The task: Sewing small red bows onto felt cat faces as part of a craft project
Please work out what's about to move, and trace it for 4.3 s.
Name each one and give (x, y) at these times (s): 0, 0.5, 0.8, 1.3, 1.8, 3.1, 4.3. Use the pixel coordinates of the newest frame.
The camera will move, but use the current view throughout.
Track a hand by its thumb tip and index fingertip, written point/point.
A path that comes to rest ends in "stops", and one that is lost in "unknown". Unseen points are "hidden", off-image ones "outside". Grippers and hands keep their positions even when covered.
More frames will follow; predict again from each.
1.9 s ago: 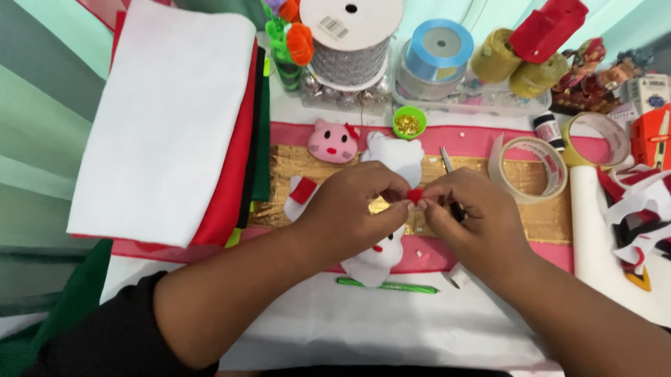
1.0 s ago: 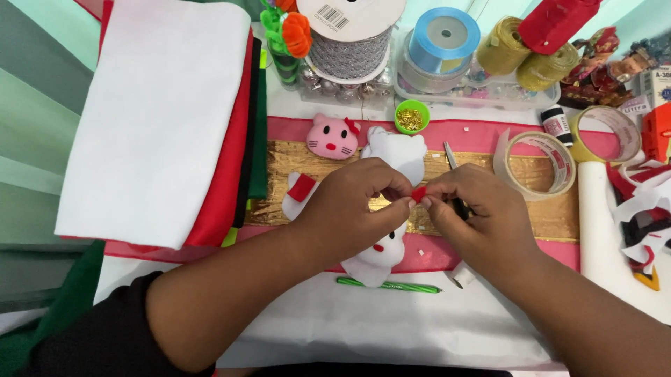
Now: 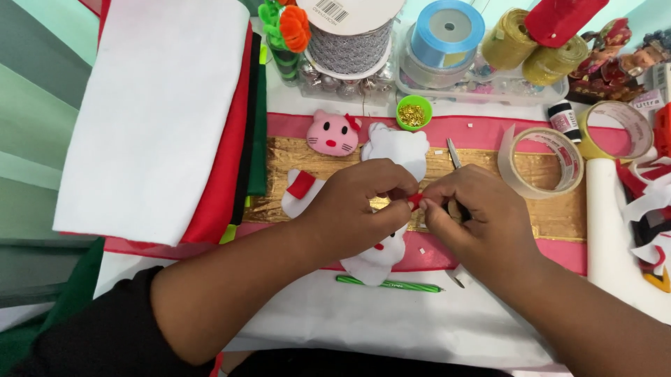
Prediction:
small red felt bow: (415, 199) (419, 196) (419, 193) (418, 188) (424, 196) (429, 202) (428, 194)
left hand: (400, 207)/(411, 203) (407, 204)/(413, 206) (408, 200)/(412, 204) (406, 193)/(410, 198) (413, 201)/(415, 205) (419, 207)/(424, 196) (421, 205)/(426, 196)
right hand: (432, 204)/(429, 205) (433, 202)/(433, 201) (433, 200)/(433, 197) (429, 198)/(428, 195) (442, 200)/(439, 205) (446, 207)/(439, 211) (440, 200)/(440, 203)

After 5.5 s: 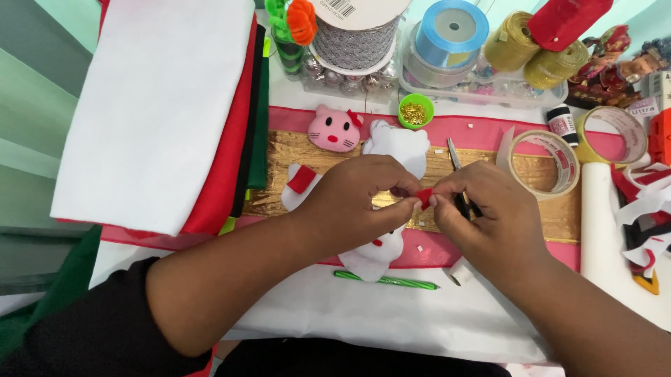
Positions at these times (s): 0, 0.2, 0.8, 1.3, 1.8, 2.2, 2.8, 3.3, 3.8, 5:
left hand: (413, 203)/(419, 199) (412, 204)/(418, 199) (408, 207)/(414, 206) (406, 205)/(412, 198) (409, 201)/(412, 198) (408, 194)/(404, 199) (410, 197)/(405, 200) (413, 194)/(412, 202) (423, 197)/(424, 193) (412, 188)/(413, 188)
right hand: (442, 196)/(438, 201) (441, 201)/(437, 204) (439, 200)/(436, 203) (438, 202)/(434, 206) (438, 201)/(437, 204) (434, 197)/(424, 192) (429, 194)/(427, 189) (440, 191)/(435, 190) (445, 195)/(437, 198) (433, 200)/(430, 190)

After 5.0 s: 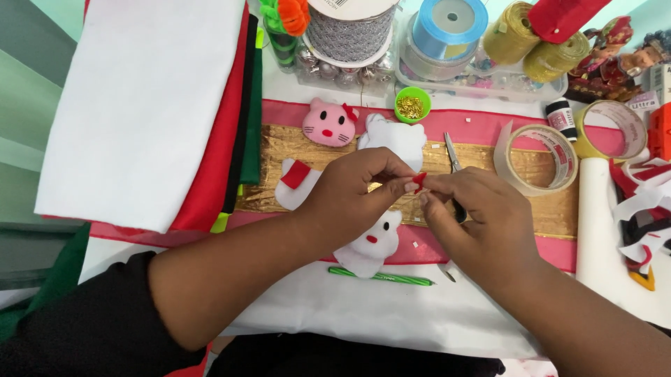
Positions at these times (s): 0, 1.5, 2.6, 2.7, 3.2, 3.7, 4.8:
small red felt bow: (418, 181) (419, 186) (416, 187) (418, 187) (418, 200) (411, 200) hidden
left hand: (408, 183)/(410, 184) (413, 195)/(425, 175) (420, 199)/(420, 185) (420, 201)/(422, 180) (409, 198)/(422, 201) (406, 199)/(416, 197) (409, 202)/(409, 207)
right hand: (429, 196)/(427, 186) (440, 192)/(431, 187) (427, 196)/(424, 193) (427, 197)/(425, 193) (434, 198)/(420, 198) stops

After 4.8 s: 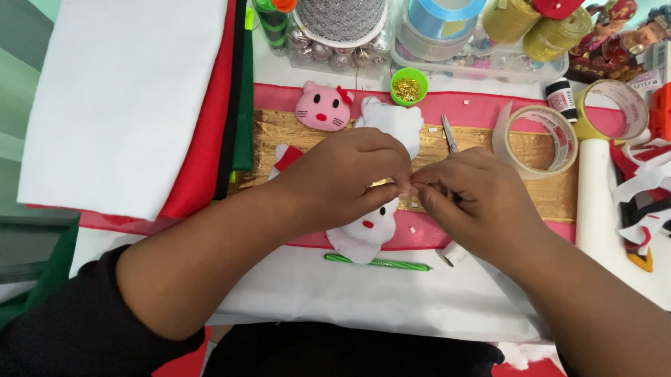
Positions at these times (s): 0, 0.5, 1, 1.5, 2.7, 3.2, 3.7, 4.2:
small red felt bow: hidden hidden (404, 179) (407, 183) (418, 186) (426, 220) (410, 157) (419, 179)
thin white thread: hidden hidden hidden hidden hidden (423, 164) (434, 127) hidden
left hand: (404, 185)/(404, 189) (398, 185)/(402, 188) (402, 188)/(402, 171) (407, 192)/(405, 176) (399, 178)/(428, 163) (390, 210)/(402, 245) (388, 158)/(402, 142) (395, 165)/(416, 171)
right hand: (421, 185)/(412, 183) (423, 186)/(412, 184) (418, 188)/(414, 182) (419, 186)/(415, 178) (450, 163)/(436, 163) (446, 161)/(429, 165) (464, 134)/(456, 124) (437, 172)/(428, 172)

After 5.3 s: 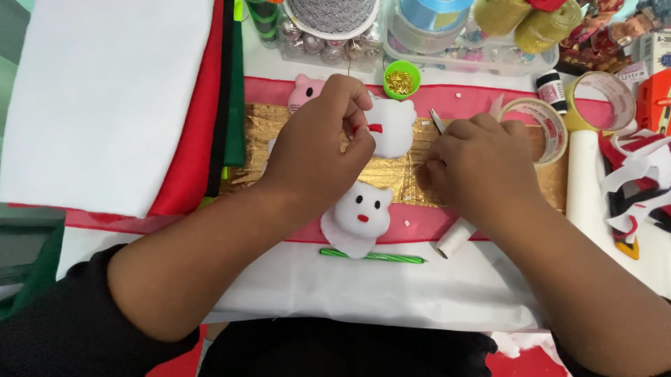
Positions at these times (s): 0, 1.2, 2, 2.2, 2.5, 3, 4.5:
small red felt bow: (372, 129) (395, 156) (396, 161) (394, 159) (393, 158) (394, 156) (420, 162)
left hand: (357, 137)/(364, 114) (378, 157)/(390, 133) (381, 160)/(392, 137) (379, 158)/(390, 136) (379, 158)/(389, 134) (378, 157)/(389, 134) (408, 163)/(414, 152)
right hand: (435, 162)/(439, 164) (441, 161)/(446, 160) (436, 163)/(433, 157) (437, 159)/(434, 158) (441, 163)/(417, 153) (457, 162)/(427, 158) (409, 189)/(421, 207)

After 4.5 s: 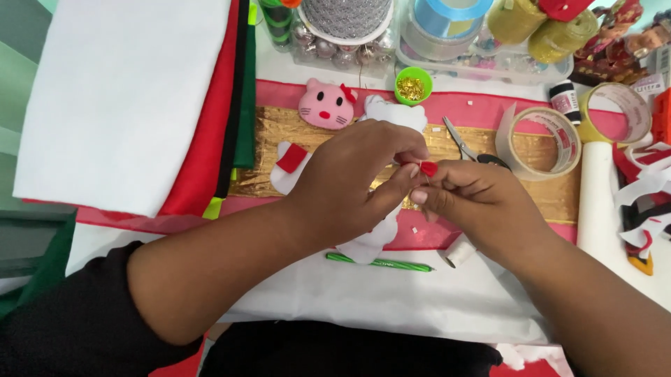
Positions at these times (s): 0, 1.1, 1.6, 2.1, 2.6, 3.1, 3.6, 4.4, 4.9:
small red felt bow: (426, 169) (426, 165) (419, 154) (424, 160) (433, 173) (423, 158) (420, 152) (421, 156) (414, 145)
thin white thread: (423, 176) (422, 178) (421, 169) (426, 178) (426, 184) (427, 167) (432, 162) (433, 147) (435, 146)
left hand: (413, 169)/(420, 158) (406, 164)/(413, 159) (401, 152)/(404, 153) (404, 160)/(410, 165) (416, 177)/(418, 185) (403, 161)/(409, 167) (398, 153)/(406, 160) (398, 159)/(406, 162) (396, 147)/(398, 152)
right hand: (414, 195)/(425, 214) (419, 194)/(409, 199) (430, 185)/(427, 168) (425, 199)/(429, 194) (418, 184)/(435, 192) (431, 174)/(447, 181) (438, 173)/(449, 179) (448, 151)/(457, 152) (447, 159)/(455, 163)

